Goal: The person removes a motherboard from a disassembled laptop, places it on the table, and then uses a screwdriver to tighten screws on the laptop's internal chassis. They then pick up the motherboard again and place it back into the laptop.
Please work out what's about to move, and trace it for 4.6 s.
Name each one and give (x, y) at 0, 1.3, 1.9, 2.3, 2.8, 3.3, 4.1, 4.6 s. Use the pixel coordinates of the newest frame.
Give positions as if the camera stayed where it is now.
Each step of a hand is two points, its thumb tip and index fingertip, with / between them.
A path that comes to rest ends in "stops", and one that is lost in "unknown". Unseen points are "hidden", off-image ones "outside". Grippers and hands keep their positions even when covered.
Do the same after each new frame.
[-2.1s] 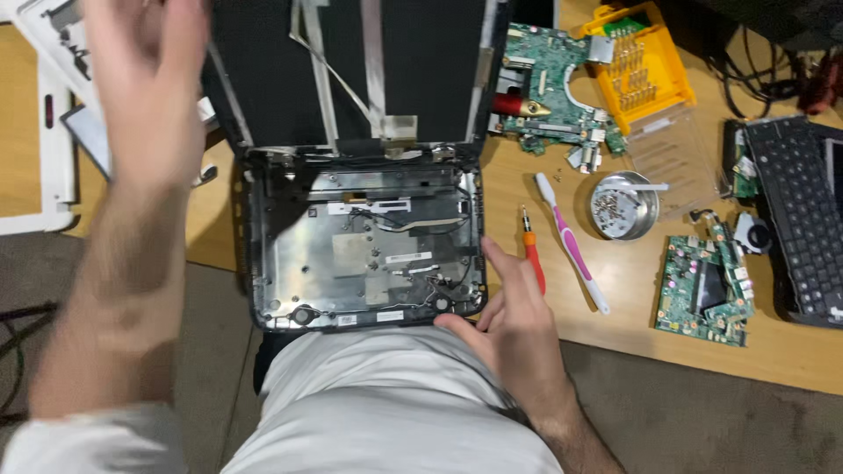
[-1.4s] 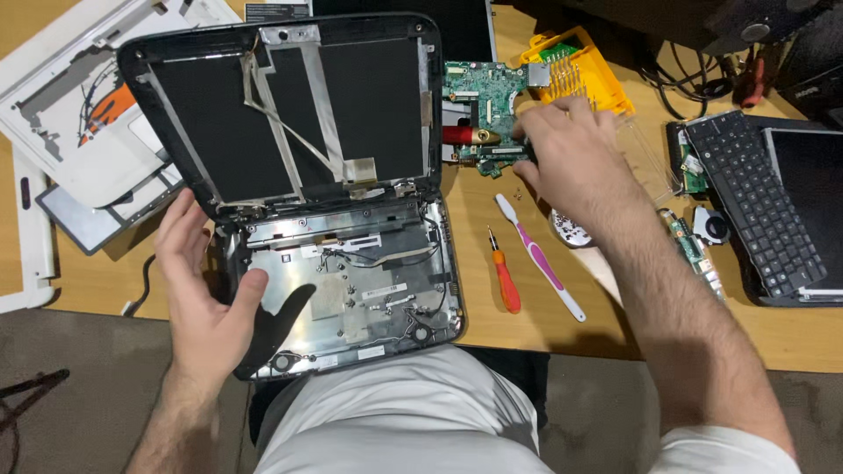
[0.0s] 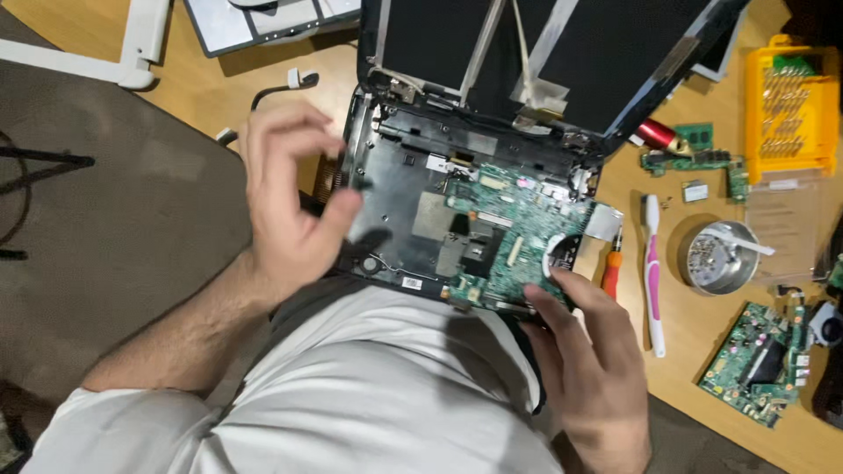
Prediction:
green laptop motherboard with curved cutout: (516, 240) (324, 186) (418, 196) (413, 198) (395, 208) (374, 213) (378, 225) (450, 220)
left hand: (347, 195)/(335, 146) (280, 151)/(269, 119) (380, 156)/(388, 113) (373, 164)/(380, 124) (350, 189)/(358, 148) (320, 225)/(323, 178) (423, 189)/(352, 185) (500, 157)/(482, 135)
right hand: (532, 326)/(535, 286) (533, 194)/(538, 192) (522, 196)/(528, 195) (526, 195)/(567, 162) (529, 197)/(501, 198) (511, 210)/(500, 188) (520, 226)/(487, 207) (502, 221)/(491, 209)

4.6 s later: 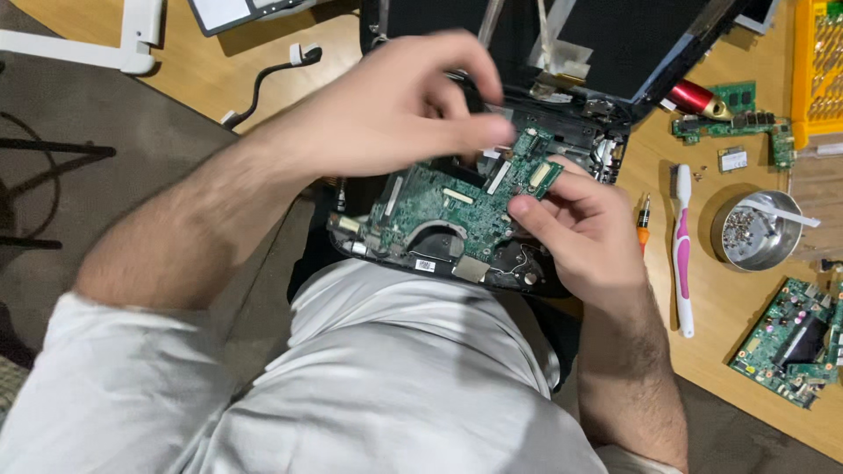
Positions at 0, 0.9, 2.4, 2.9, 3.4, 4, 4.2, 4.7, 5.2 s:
green laptop motherboard with curved cutout: (458, 204) (444, 215) (188, 94) (147, 7) (141, 18) (133, 31) stops
cooling fan with silver heatsink plate: hidden hidden hidden hidden hidden (695, 41) (695, 41) (690, 43) (765, 58)
thin laptop cable with connector: hidden (548, 143) hidden hidden (502, 178) (539, 190) stops
left hand: (510, 134)/(491, 110) (446, 299)/(476, 112) (201, 144)/outside (139, 76)/outside (301, 194)/(310, 160) (474, 233)/(469, 217) (489, 246)/(487, 230) (492, 249)/(491, 234) (474, 242)/(470, 230)
right hand: (515, 201)/(504, 189) (536, 191)/(521, 159) (512, 209)/(511, 180) (515, 213)/(513, 191) (494, 220)/(495, 173) (704, 97)/(710, 94) (665, 99)/(678, 105) (678, 51)/(699, 54) outside

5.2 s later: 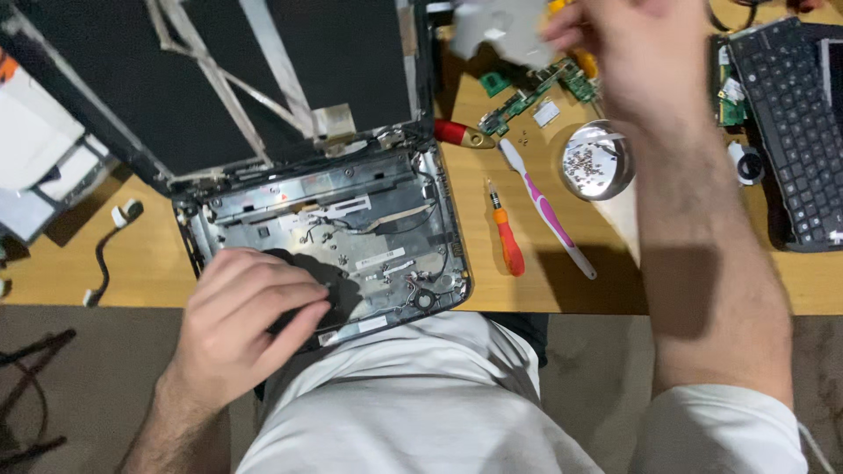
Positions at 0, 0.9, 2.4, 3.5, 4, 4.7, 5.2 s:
cooling fan with silver heatsink plate: (503, 29) (311, 349) (225, 278) (239, 268) (283, 251) stops
red and orange screwdriver: (506, 234) (506, 234) (506, 234) (506, 234) (506, 234) (525, 257) (651, 248)
left hand: (327, 307)/(319, 298) (294, 371)/(287, 337) (217, 318)/(178, 284) (244, 295)/(235, 275) (309, 293)/(298, 256) (310, 292)/(293, 258) (308, 289)/(291, 254)
right hand: outside (390, 378)/(395, 348) (309, 311)/(283, 266) (368, 286)/(364, 268) (446, 318)/(446, 309) (530, 267)/(533, 249) (630, 237)/(666, 238)

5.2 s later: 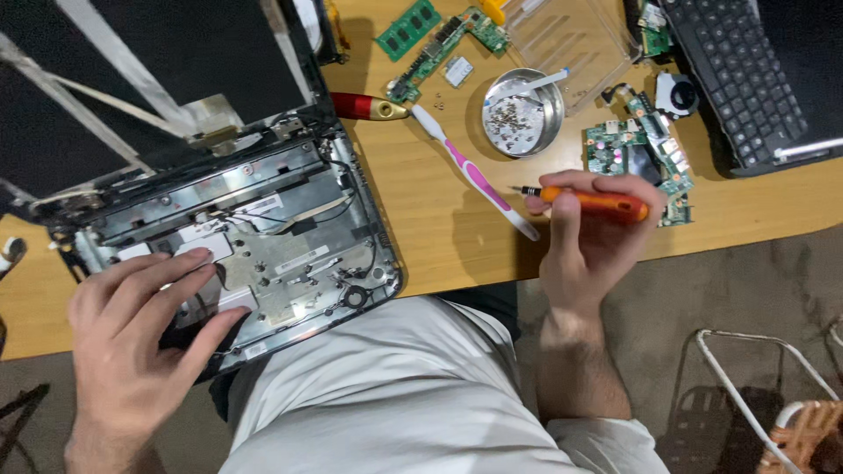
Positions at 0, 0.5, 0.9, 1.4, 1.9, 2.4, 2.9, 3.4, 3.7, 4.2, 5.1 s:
cooling fan with silver heatsink plate: (204, 270) (202, 272) (194, 278) (197, 276) (193, 277) (185, 295) stops
red and orange screwdriver: (586, 201) (599, 164) (603, 136) (600, 136) (600, 148) (624, 165) (599, 149) (618, 136) (592, 141) (579, 138) (609, 138)
left hand: (240, 306)/(210, 272) (240, 305)/(206, 267) (234, 312)/(198, 278) (236, 308)/(199, 273) (230, 308)/(195, 275) (222, 320)/(187, 293) (215, 329)/(182, 297) (214, 330)/(182, 292) stops
right hand: (564, 193)/(601, 187) (585, 157)/(610, 153) (577, 139)/(613, 133) (573, 136)/(610, 134) (572, 152)/(611, 147) (590, 177)/(617, 172) (577, 172)/(592, 167) (607, 162)/(613, 161) (575, 161)/(588, 159) (555, 156)/(576, 153) (590, 160)/(614, 149)

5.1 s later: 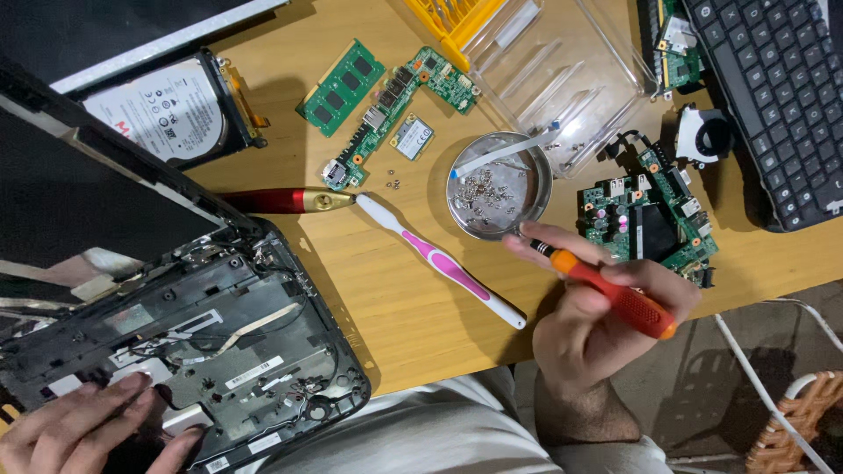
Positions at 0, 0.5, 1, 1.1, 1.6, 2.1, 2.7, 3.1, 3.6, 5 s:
cooling fan with silver heatsink plate: (148, 398) (148, 396) (150, 396) (151, 396) (117, 448) outside (132, 435) (150, 418) (146, 413) (141, 420)
red and orange screwdriver: (606, 290) (613, 296) (563, 282) (562, 281) (514, 296) (504, 362) (427, 412) (144, 425) (182, 382) (180, 380)
left hand: (190, 418)/(149, 389) (190, 414)/(150, 391) (193, 418)/(153, 390) (191, 420)/(153, 390) (165, 469)/(114, 443) outside (182, 456)/(136, 430) (200, 439)/(148, 423) (201, 434)/(144, 412) (198, 435)/(139, 408)
right hand: (585, 274)/(615, 274) (570, 271)/(619, 271) (516, 258)/(567, 266) (514, 257)/(564, 265) (464, 277)/(514, 284) (455, 344)/(511, 336) (390, 423)/(433, 382) (131, 437)/(118, 417) (158, 384)/(156, 381) (154, 390)/(152, 380)

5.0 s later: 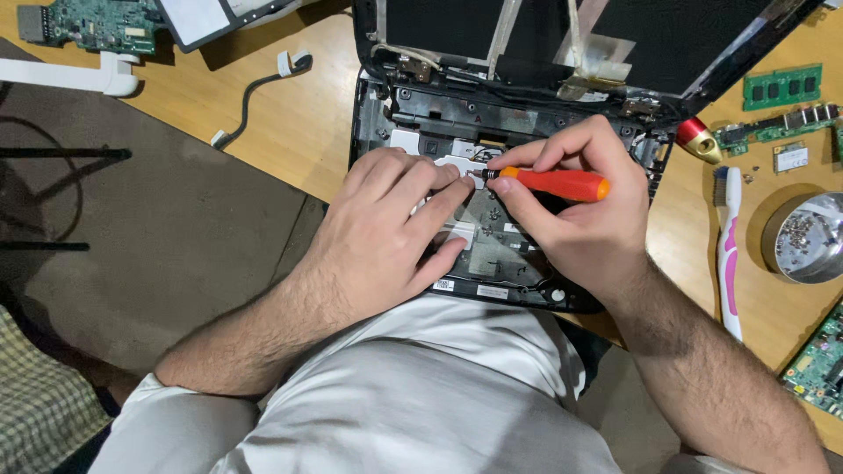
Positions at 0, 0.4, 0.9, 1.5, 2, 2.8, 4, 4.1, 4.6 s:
red and orange screwdriver: (551, 183) (550, 189) (545, 198) (536, 181) (501, 161) (486, 174) (477, 177) stops
right hand: (494, 179)/(543, 166) (493, 184)/(539, 173) (493, 192)/(534, 183) (491, 183)/(551, 141) (501, 167)/(479, 117) (486, 165)/(523, 162) (471, 168)/(550, 177) (473, 165)/(545, 171) (473, 187)/(525, 172)

